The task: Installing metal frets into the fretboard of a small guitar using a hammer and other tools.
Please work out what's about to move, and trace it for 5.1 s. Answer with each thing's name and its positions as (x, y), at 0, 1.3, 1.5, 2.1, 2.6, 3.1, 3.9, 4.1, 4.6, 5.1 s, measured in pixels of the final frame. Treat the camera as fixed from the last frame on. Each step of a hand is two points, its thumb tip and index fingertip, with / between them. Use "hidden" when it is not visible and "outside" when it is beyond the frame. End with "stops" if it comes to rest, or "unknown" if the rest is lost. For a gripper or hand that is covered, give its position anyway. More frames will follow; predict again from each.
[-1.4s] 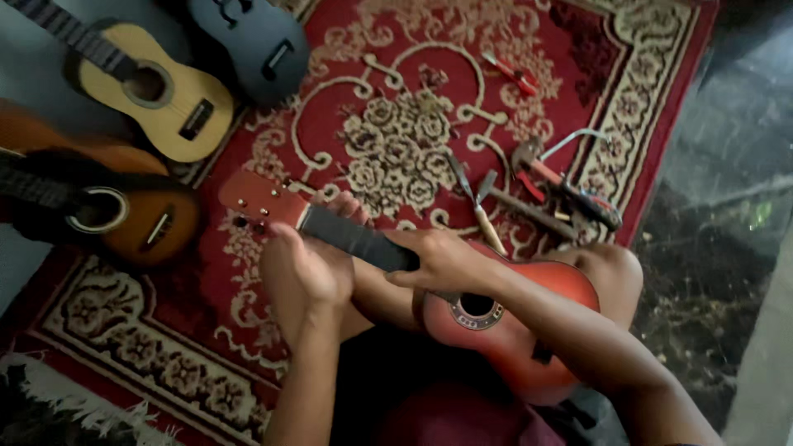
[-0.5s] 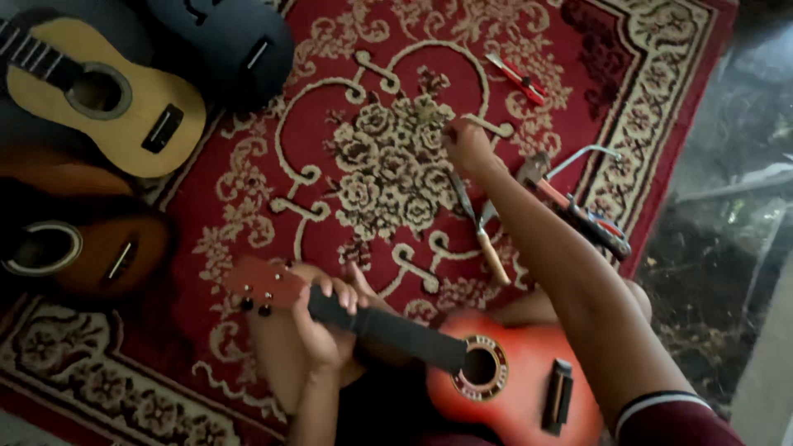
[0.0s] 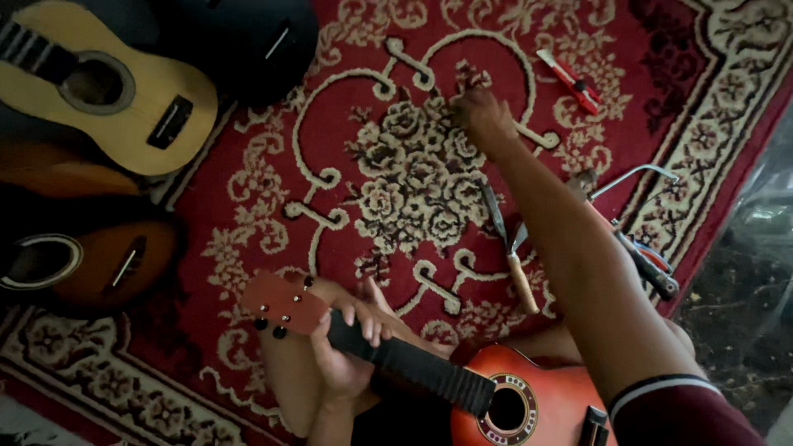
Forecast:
small red-orange guitar: (471, 390) (470, 396) (471, 395) (473, 395) (469, 393) (470, 397) (478, 444) (478, 444) (478, 444) (467, 441)
thin metal fret wire: hidden hidden hidden hidden hidden (428, 190) (431, 366) (439, 368) (429, 388) (326, 369)
left hand: (328, 312)/(352, 322) (326, 317)/(352, 327) (326, 319)/(351, 327) (329, 314)/(353, 326) (322, 316)/(348, 324) (317, 319)/(351, 323) (438, 416)/(431, 399) (436, 422)/(433, 403) outside/(431, 437) (323, 399)/(328, 385)
right hand: (469, 123)/(454, 100) (446, 174)/(452, 143) (439, 188)/(429, 177) (459, 139)/(465, 139) (436, 194)/(433, 186) (428, 201)/(427, 197) (445, 385)/(446, 369) (457, 389)/(455, 367) (439, 403)/(442, 390) (391, 408)/(392, 387)

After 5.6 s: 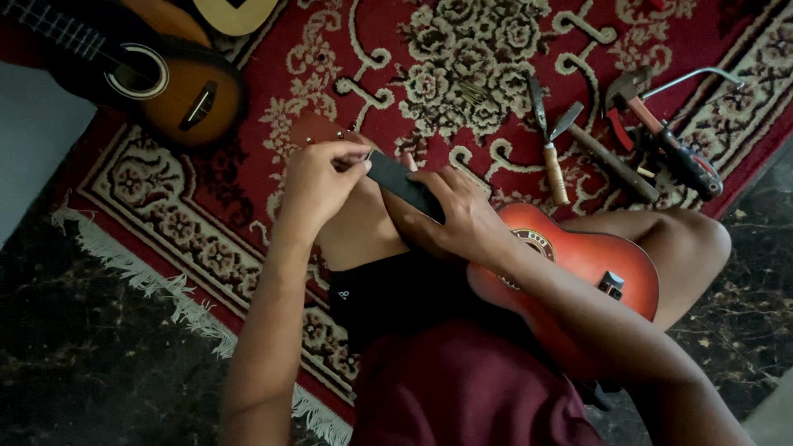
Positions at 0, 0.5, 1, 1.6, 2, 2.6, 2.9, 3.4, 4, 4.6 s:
thin metal fret wire: (369, 156) (372, 156) (368, 153) (366, 154) (427, 196) (438, 208) (432, 205) stops
left hand: (366, 170)/(370, 150) (366, 166)/(371, 153) (363, 164)/(365, 149) (360, 159)/(362, 140) (378, 181)/(374, 182) (442, 202)/(434, 200) (420, 196)/(419, 200) (422, 195)/(399, 209) (432, 198)/(406, 220) (429, 202)/(412, 214)
right hand: (406, 216)/(411, 175) (405, 213)/(406, 174) (365, 183)/(377, 150) (361, 175)/(374, 150) (423, 212)/(438, 188) (433, 222)/(447, 194) (428, 219)/(441, 192) (423, 221)/(434, 194) (426, 226)/(438, 195) (429, 227)/(439, 197)

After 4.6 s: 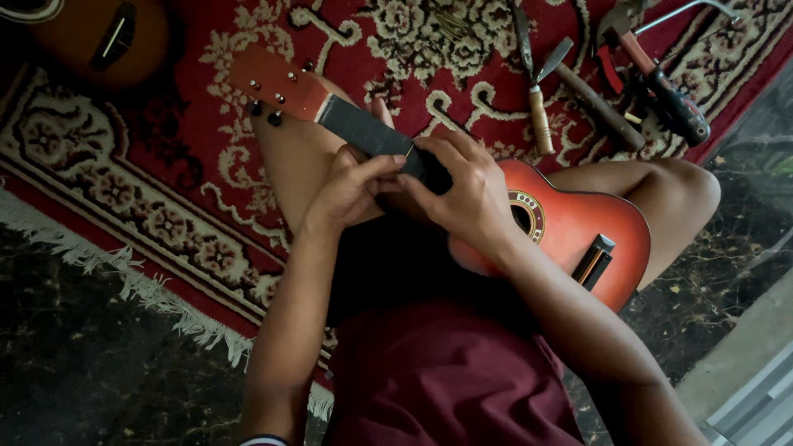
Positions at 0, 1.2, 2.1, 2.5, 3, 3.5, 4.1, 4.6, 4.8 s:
wooden-handled cross-peen hammer: (586, 94) (589, 91) (488, 147) (474, 161) (468, 159) (476, 163) (482, 139) (434, 94) (439, 97)
left hand: (406, 150)/(386, 165) (399, 150)/(390, 104) (410, 163)/(393, 116) (407, 160)/(389, 113) (404, 155)/(384, 107) (398, 153)/(376, 106) (401, 142)/(374, 101) (398, 145)/(409, 151) (386, 144)/(404, 145)
right hand: (407, 178)/(417, 143) (555, 78)/(585, 95) (459, 155)/(493, 149) (453, 166)/(485, 156) (440, 167)/(475, 153) (457, 168)/(489, 162) (445, 139)/(474, 138) (411, 131)/(424, 106) (415, 139)/(430, 112)

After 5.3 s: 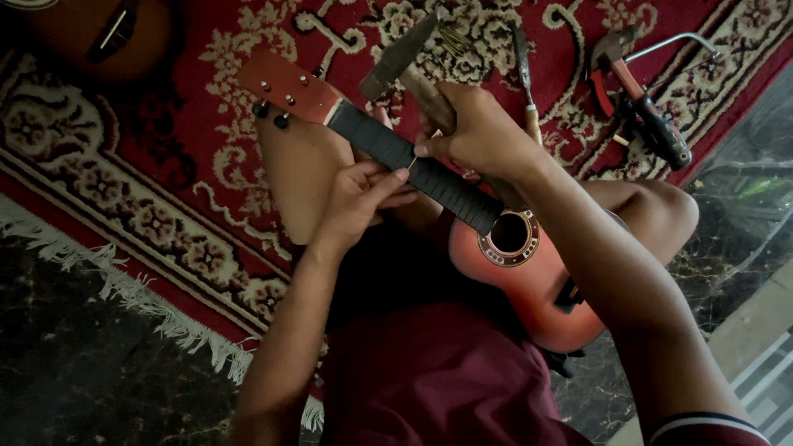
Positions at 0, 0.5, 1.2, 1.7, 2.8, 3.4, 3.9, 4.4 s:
wooden-handled cross-peen hammer: (446, 119) (448, 119) (484, 149) (460, 148) (475, 173) (442, 241) (445, 241) (494, 183)
left hand: (404, 173)/(414, 170) (406, 172)/(413, 176) (422, 161)/(408, 187) (422, 149)/(408, 147) (421, 151)/(408, 149) (418, 158)/(402, 148) stops
right hand: (420, 153)/(428, 129) (422, 151)/(433, 127) (459, 161)/(479, 140) (416, 194)/(460, 155) (440, 187)/(472, 170) (425, 250)/(428, 221) (429, 247)/(433, 221) (474, 198)/(487, 180)

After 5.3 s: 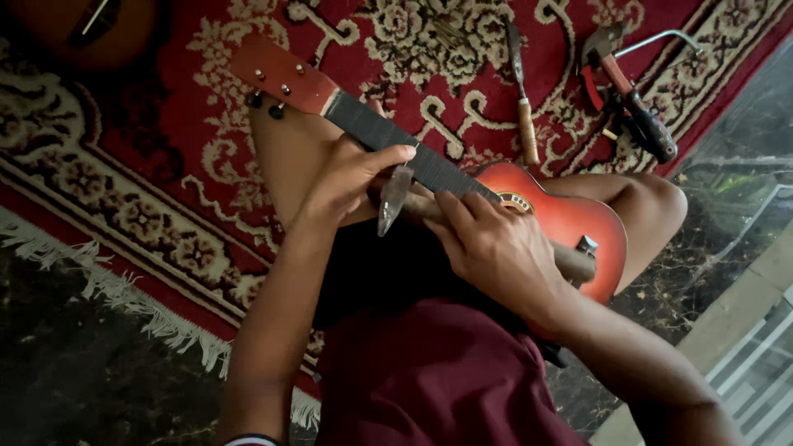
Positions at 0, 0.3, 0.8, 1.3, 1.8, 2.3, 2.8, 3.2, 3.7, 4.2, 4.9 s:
wooden-handled cross-peen hammer: (452, 219) (455, 221) (495, 182) (432, 159) (424, 163) (421, 161) (419, 160) (473, 136) (489, 146) (495, 147) (497, 148)
thin metal fret wire: (416, 146) (417, 146) (413, 150) hidden hidden hidden hidden (409, 154) hidden hidden (397, 122)
left hand: (415, 145)/(394, 137) (414, 148)/(400, 142) (422, 140)/(406, 139) (351, 115)/(392, 145) (356, 122)/(395, 145) (364, 138)/(392, 146) (360, 144)/(398, 149) (408, 157)/(394, 149) (398, 153)/(395, 170) (399, 137)/(394, 141) (395, 130)/(392, 118)
right hand: (435, 227)/(441, 203) (440, 229)/(444, 202) (463, 197)/(484, 179) (405, 184)/(431, 152) (403, 179)/(427, 145) (408, 174)/(431, 145) (408, 176)/(431, 141) (438, 151)/(466, 123) (466, 147)/(475, 129) (469, 148)/(477, 132) (474, 149)/(479, 132)

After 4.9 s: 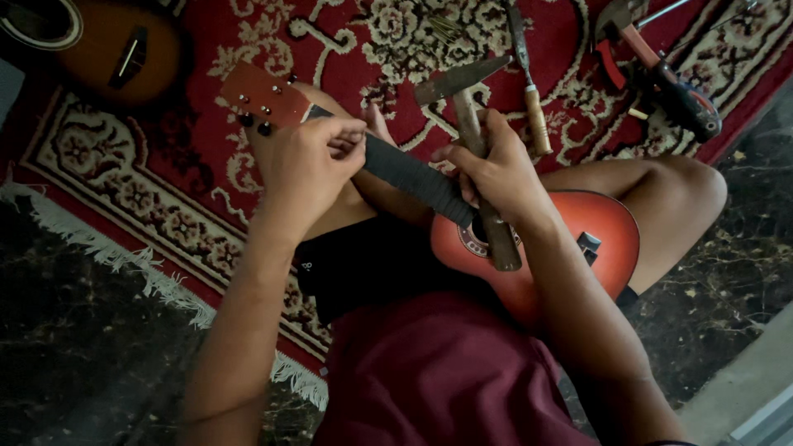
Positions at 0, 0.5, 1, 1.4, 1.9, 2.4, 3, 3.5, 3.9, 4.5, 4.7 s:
wooden-handled cross-peen hammer: (476, 147) (476, 147) (475, 147) (475, 148) (475, 147) (458, 136) (419, 118) (417, 118) (415, 116) (432, 156) (435, 156)
thin metal fret wire: (367, 131) (373, 143) (373, 151) (373, 158) (373, 158) (373, 152) (372, 158) (373, 157) (378, 152) (381, 148) (382, 146)
left hand: (365, 139)/(363, 128) (369, 146)/(379, 138) (375, 152)/(387, 143) (362, 176)/(381, 158) (366, 169)/(373, 155) (367, 172)/(376, 130) (357, 165)/(376, 116) (369, 170)/(379, 179) (374, 154)/(382, 152) (383, 147)/(376, 159) (385, 148)/(383, 157)
right hand: (449, 150)/(458, 132) (445, 151)/(457, 132) (445, 151)/(457, 133) (448, 153)/(460, 133) (446, 152)/(459, 135) (422, 144)/(446, 117) (380, 144)/(409, 97) (379, 143)/(409, 96) (380, 142)/(412, 105) (421, 178)/(423, 143) (419, 176)/(425, 142)

